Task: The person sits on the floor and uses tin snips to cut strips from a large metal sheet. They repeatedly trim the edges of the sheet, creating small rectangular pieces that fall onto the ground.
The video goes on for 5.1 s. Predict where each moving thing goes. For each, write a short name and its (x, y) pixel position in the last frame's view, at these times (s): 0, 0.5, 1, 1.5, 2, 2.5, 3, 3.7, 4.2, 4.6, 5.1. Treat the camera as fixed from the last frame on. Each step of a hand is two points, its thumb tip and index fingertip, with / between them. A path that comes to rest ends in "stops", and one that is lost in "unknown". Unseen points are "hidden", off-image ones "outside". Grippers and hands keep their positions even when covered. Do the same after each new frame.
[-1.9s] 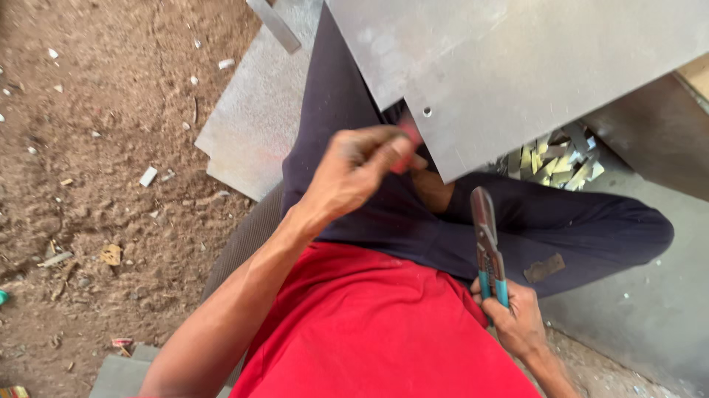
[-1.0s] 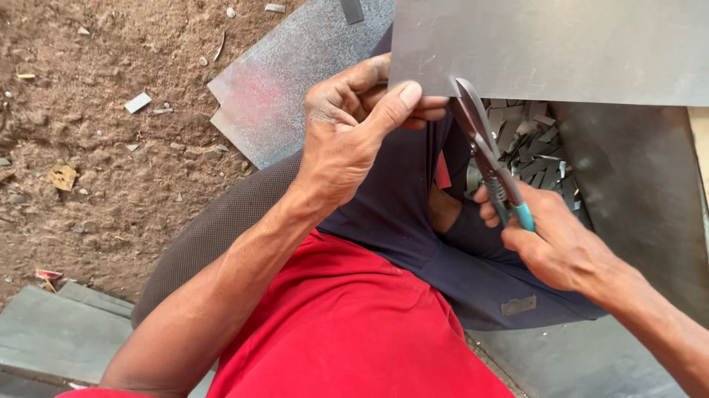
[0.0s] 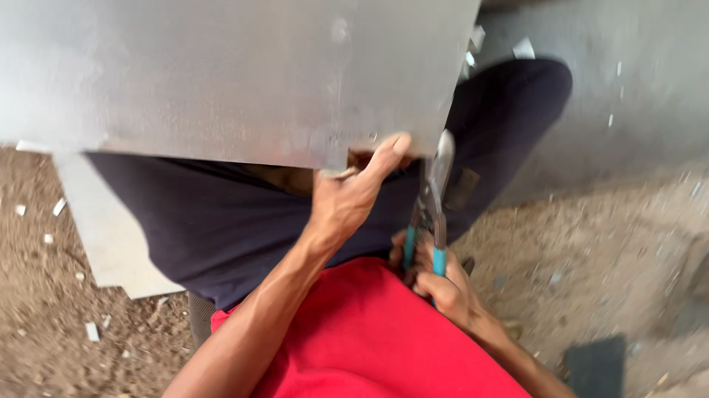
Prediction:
tin snips with teal handles: (431, 201) (437, 192) (433, 180) (384, 200) (364, 150) (310, 131) (307, 180) (316, 135) (303, 185) (303, 158) (289, 191)
large silver-grey metal sheet: (244, 75) (321, 74) (297, 82) (149, 122) (123, 122) (130, 111) (151, 114) (147, 117) (150, 120) (151, 126) (167, 107)
left hand: (401, 143)/(398, 138) (446, 136)/(439, 121) (427, 146)/(420, 134) (220, 185)/(210, 175) (197, 199)/(183, 180) (159, 175)/(171, 157) (186, 161)/(191, 151) (166, 169)/(172, 156) (181, 169)/(187, 161) (185, 170)/(191, 164) (169, 184)/(168, 172)
right hand: (429, 280)/(404, 244) (427, 258)/(410, 219) (411, 239)/(397, 234) (433, 235)/(431, 233) (419, 196)/(388, 174) (375, 168)/(361, 150) (345, 244)/(323, 217) (388, 171)/(372, 159) (338, 247)/(319, 223) (345, 211)/(336, 207) (324, 238)/(309, 227)

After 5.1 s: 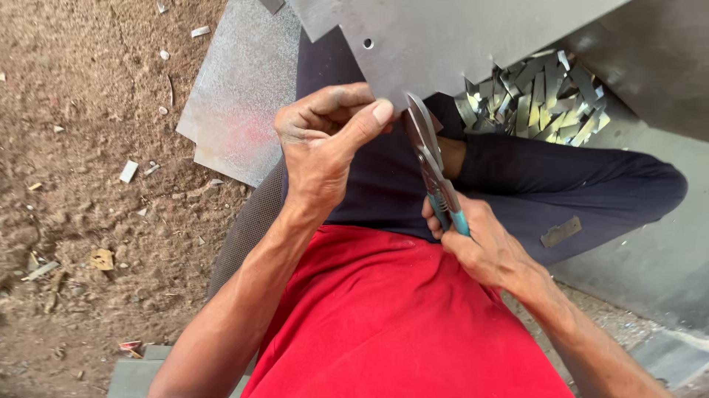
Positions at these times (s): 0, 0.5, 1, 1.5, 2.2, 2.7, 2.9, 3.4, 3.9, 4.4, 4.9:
tin snips with teal handles: (433, 171) (470, 229) hidden hidden hidden hidden (403, 266) stops
large silver-grey metal sheet: (443, 39) outside outside hidden hidden hidden hidden hidden hidden hidden hidden
large cream sheet with a tan edge: hidden outside outside outside outside outside outside outside outside (584, 15) (596, 57)
small brown rectangular metal template: (561, 231) (561, 231) (561, 231) (561, 231) (561, 231) (561, 231) (561, 231) (561, 231) (561, 231) (546, 260) (598, 247)
left hand: (378, 104)/(376, 92) outside (295, 71)/(300, 65) unknown
right hand: (439, 230)/(423, 211) (484, 261)/(485, 250) (484, 228)/(470, 203) (661, 199)/(615, 187) (514, 182)/(491, 157) (543, 279)/(492, 244) (671, 223)/(680, 206) outside (688, 255)/(692, 254) (542, 275)/(549, 267) (612, 250)/(613, 244)

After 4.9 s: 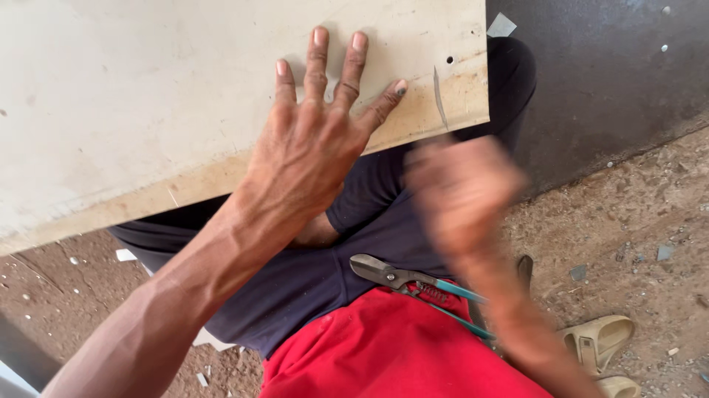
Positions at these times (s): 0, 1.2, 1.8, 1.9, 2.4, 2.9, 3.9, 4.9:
tin snips with teal handles: (404, 279) (404, 279) (488, 251) (496, 237) (354, 215) (381, 197) (415, 276) (414, 205)
large cream sheet with a tan edge: (222, 94) (235, 94) (277, 143) (253, 167) (225, 194) (261, 172) (143, 128) (143, 128)
small brown rectangular metal template: (438, 144) (482, 161) (476, 143) stops
left hand: (347, 137)/(394, 83) (397, 183)/(411, 131) (243, 221)/(245, 198) (233, 242)/(236, 219) (259, 261)/(267, 249) (237, 254)/(253, 241) (382, 249)/(410, 273) (257, 218)/(282, 204)
right hand: (427, 145)/(430, 135) (487, 186)/(504, 158) (502, 276)/(502, 261) (504, 264)/(498, 244) (422, 256)/(404, 224) (460, 221)/(459, 213) (423, 270)/(421, 251) (428, 285)/(406, 262)

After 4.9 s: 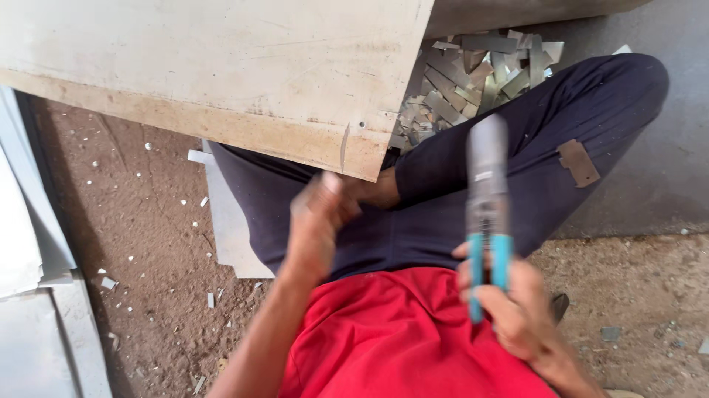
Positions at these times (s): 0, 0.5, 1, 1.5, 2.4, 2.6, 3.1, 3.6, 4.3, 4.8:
tin snips with teal handles: (487, 210) (528, 191) (486, 171) (482, 173) (459, 146) (461, 149) (557, 211) (579, 207) (501, 131) (514, 121)
large cream sheet with a tan edge: (233, 66) (318, 66) (361, 84) (364, 87) (344, 76) (342, 73) (361, 25) (361, 25) outside (378, 2)
left hand: (337, 176)/(357, 172) (444, 106)/(443, 104) (470, 112)/(470, 111) (463, 133)/(459, 135) (441, 150)/(438, 155) (439, 152)/(437, 154) (565, 88)/(580, 73) (448, 165)/(452, 155) (495, 86)/(490, 78) (503, 85)/(501, 72)
right hand: (486, 290)/(466, 262) (486, 265)/(468, 227) (454, 253)/(441, 215) (445, 248)/(436, 223) (435, 222)/(435, 219) (447, 203)/(451, 204) (516, 272)/(509, 262) (516, 261)/(508, 249) (440, 204)/(431, 182) (449, 202)/(438, 188)

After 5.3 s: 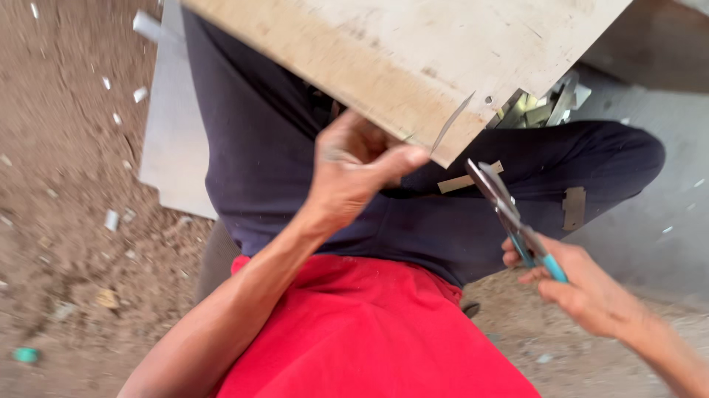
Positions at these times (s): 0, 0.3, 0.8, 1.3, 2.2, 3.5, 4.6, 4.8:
tin snips with teal handles: (511, 219) (504, 194) (500, 177) (485, 173) (526, 239) (524, 222) (498, 170) (515, 163)
large cream sheet with a tan edge: (432, 55) (398, 70) (410, 76) (420, 64) outside (425, 4) (407, 14) (401, 12)
left hand: (415, 150)/(404, 116) (407, 154)/(376, 86) (418, 153)/(389, 93) (425, 159)/(412, 113) (423, 131)/(426, 119) (533, 146)/(532, 122) (528, 118)/(518, 113) (522, 117)/(509, 106)
right hand: (544, 292)/(510, 242) (548, 265)/(511, 220) (540, 241)/(511, 201) (522, 225)/(507, 210) (517, 291)/(501, 284) (511, 285)/(492, 256) (440, 234)/(437, 204) (471, 220)/(467, 209)

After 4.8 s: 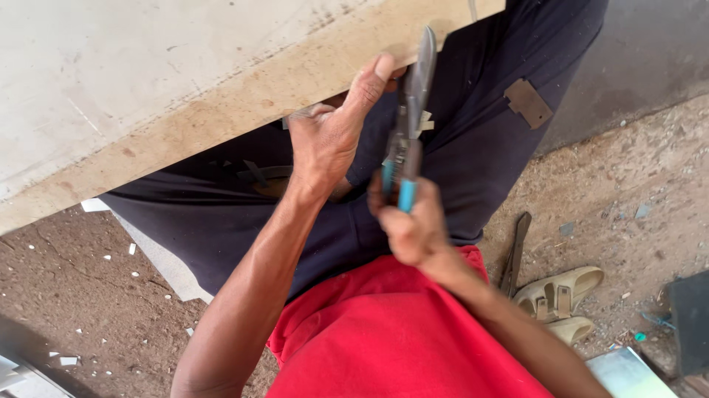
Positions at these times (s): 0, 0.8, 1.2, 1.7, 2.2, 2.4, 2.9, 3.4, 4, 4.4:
tin snips with teal handles: (409, 124) (464, 120) (400, 138) (456, 117) (470, 161) (467, 159) (454, 163) (396, 112) (392, 124) (384, 109)
large cream sheet with a tan edge: (199, 72) (208, 78) (186, 83) (192, 79) (180, 72) (159, 66) (183, 57) (191, 83) (157, 104) (167, 94)
left hand: (378, 82)/(373, 72) (361, 84)/(371, 79) (372, 80)/(376, 67) (381, 58)/(389, 59) (393, 70)/(401, 63) (393, 89)/(396, 69) (200, 129)/(195, 122) (244, 104)/(278, 97) (305, 86)/(309, 72) (356, 60)/(354, 43)
right hand: (396, 203)/(390, 192) (499, 187)/(493, 183) (379, 228)/(362, 191) (458, 183)/(463, 168) (474, 225)/(463, 217) (473, 224)/(462, 216) (465, 213)/(448, 203) (444, 178)/(417, 156) (386, 207)/(362, 176) (365, 195)/(361, 193)

